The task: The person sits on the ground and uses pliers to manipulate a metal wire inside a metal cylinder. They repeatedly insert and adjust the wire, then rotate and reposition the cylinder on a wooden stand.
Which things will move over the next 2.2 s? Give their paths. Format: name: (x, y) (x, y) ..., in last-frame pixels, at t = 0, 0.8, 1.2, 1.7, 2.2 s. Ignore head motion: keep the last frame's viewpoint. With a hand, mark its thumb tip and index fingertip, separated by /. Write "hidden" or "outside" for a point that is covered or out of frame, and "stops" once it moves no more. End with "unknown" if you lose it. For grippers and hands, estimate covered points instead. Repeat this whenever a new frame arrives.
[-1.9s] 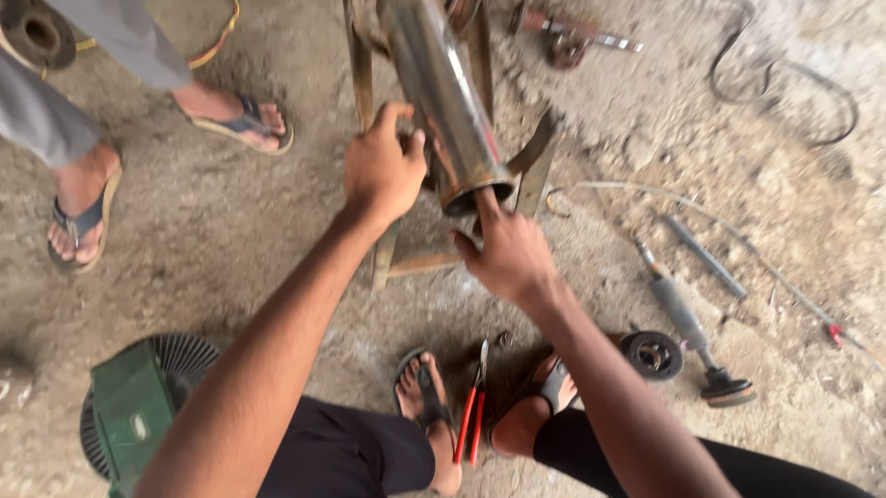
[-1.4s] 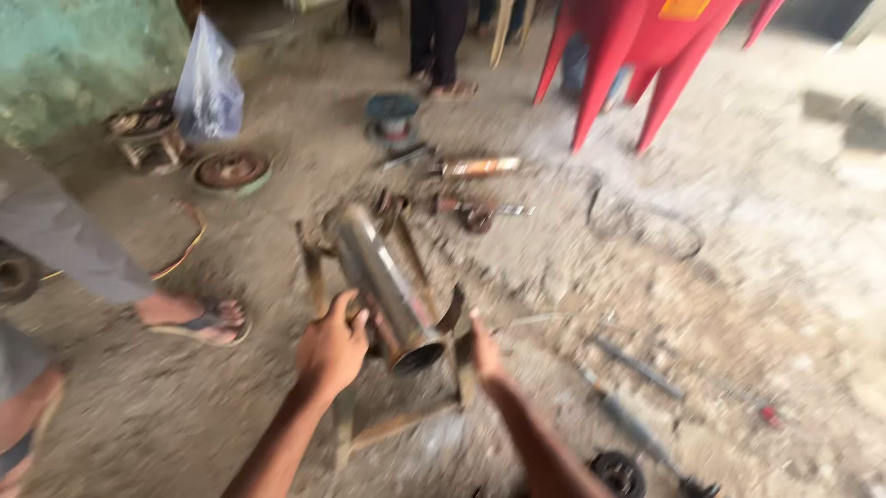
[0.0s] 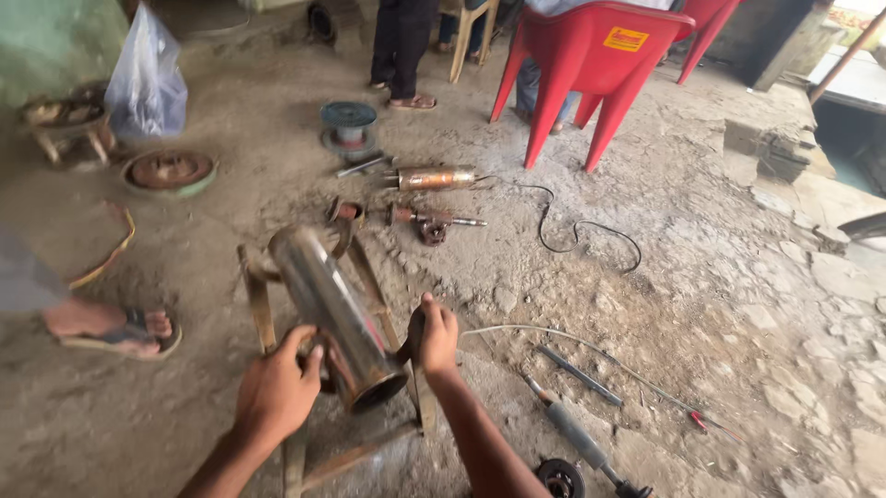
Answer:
long steel cylinder: (336, 318) (365, 354) (353, 350) (357, 355) (361, 359)
left hand: (320, 352)/(312, 332) (325, 345)/(307, 330) (317, 357)/(309, 328) (319, 359)/(311, 337) (324, 349)/(311, 355)
right hand: (431, 297)/(423, 325) outside outside outside (353, 435)/(374, 386)

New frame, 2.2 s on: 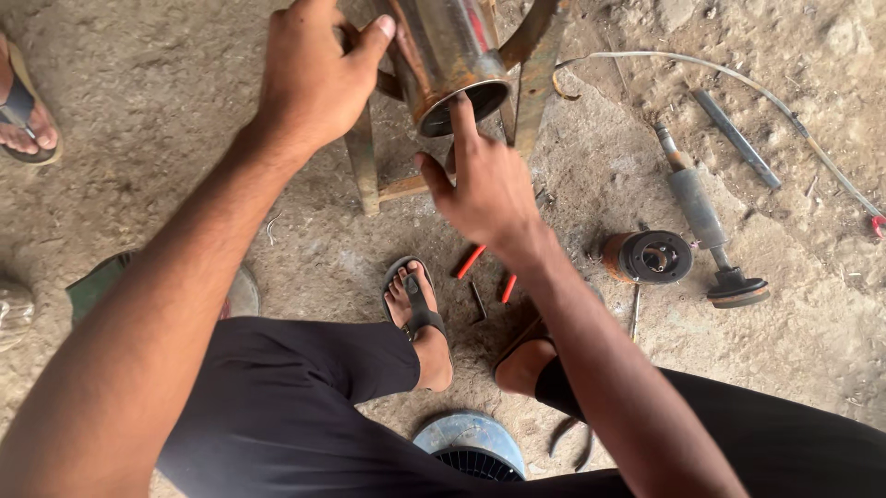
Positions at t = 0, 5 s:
long steel cylinder: (443, 48) (442, 78)
left hand: (386, 21)/(368, 29) (365, 19)/(358, 34)

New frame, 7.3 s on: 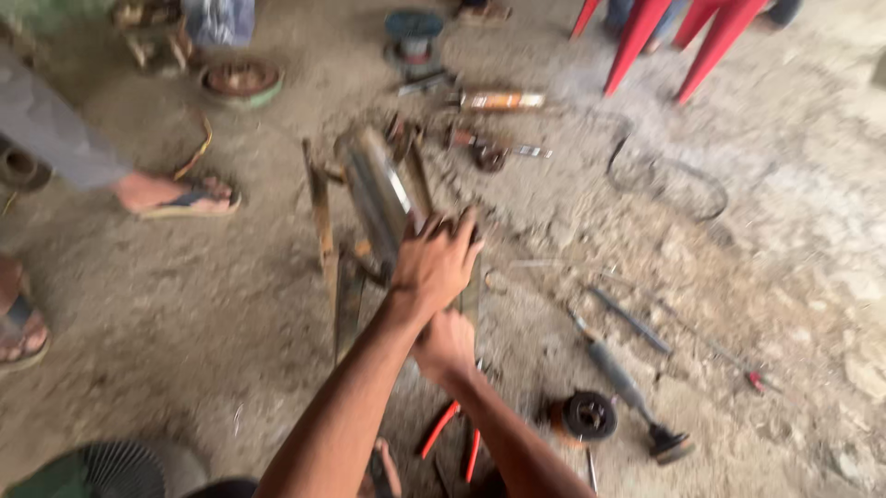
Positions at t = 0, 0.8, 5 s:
right hand: (405, 335)/(421, 335) (411, 353)/(421, 312) (417, 337)/(413, 322)

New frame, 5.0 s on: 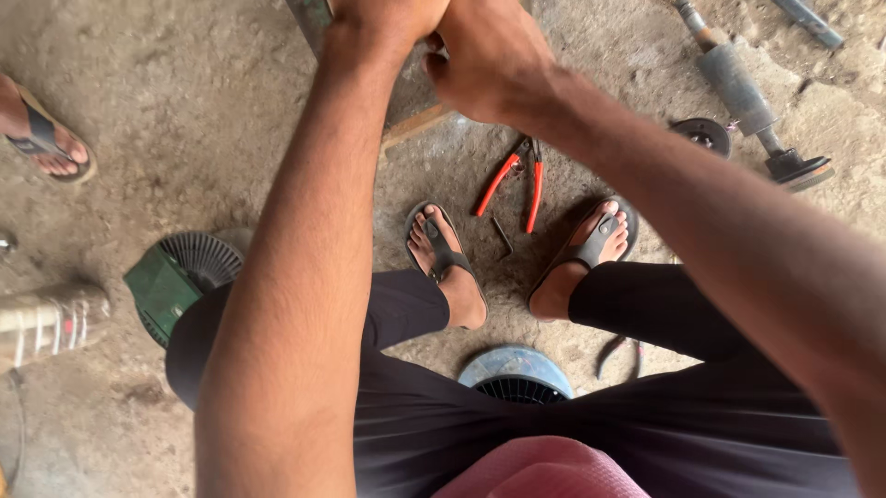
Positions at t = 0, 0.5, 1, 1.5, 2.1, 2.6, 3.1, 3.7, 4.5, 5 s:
short steel sleeve: hidden hidden hidden hidden hidden hidden hidden (432, 65) (471, 14) (463, 3)

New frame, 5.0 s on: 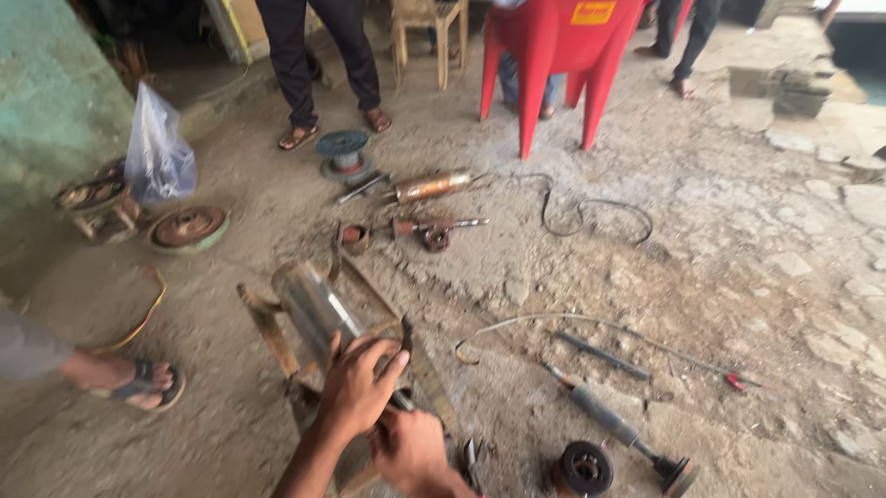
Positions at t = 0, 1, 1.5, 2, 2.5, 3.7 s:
long steel cylinder: (323, 321) (329, 340) (328, 319) hidden hidden (322, 331)
left hand: (404, 357)/(395, 350) (404, 361)/(385, 346) (415, 343)/(408, 340) unknown
right hand: (370, 432)/(375, 426) (381, 458)/(389, 441) (387, 437)/(394, 419) (383, 439)/(394, 438) (396, 445)/(407, 449) (376, 463)/(385, 451)

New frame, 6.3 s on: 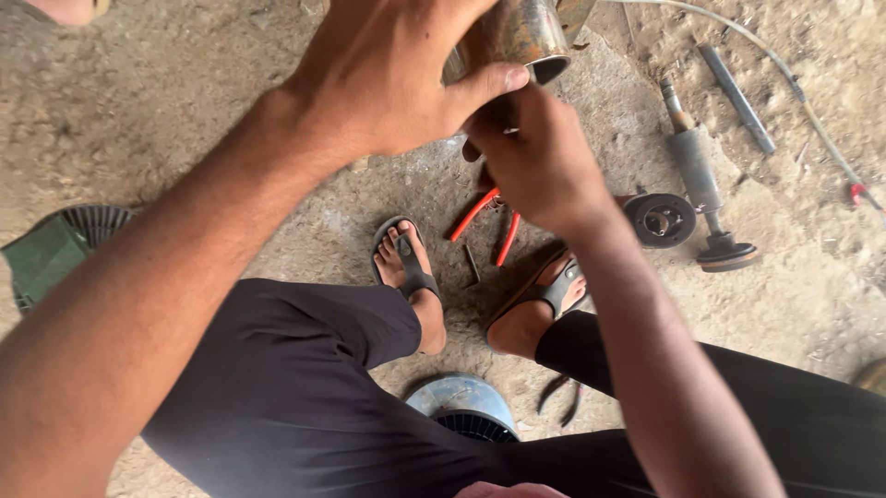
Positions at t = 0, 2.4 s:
short steel sleeve: (515, 44) (523, 105)
left hand: (509, 83)/(503, 8) (468, 105)/(537, 34)
right hand: (470, 119)/(473, 124) (485, 162)/(492, 137)

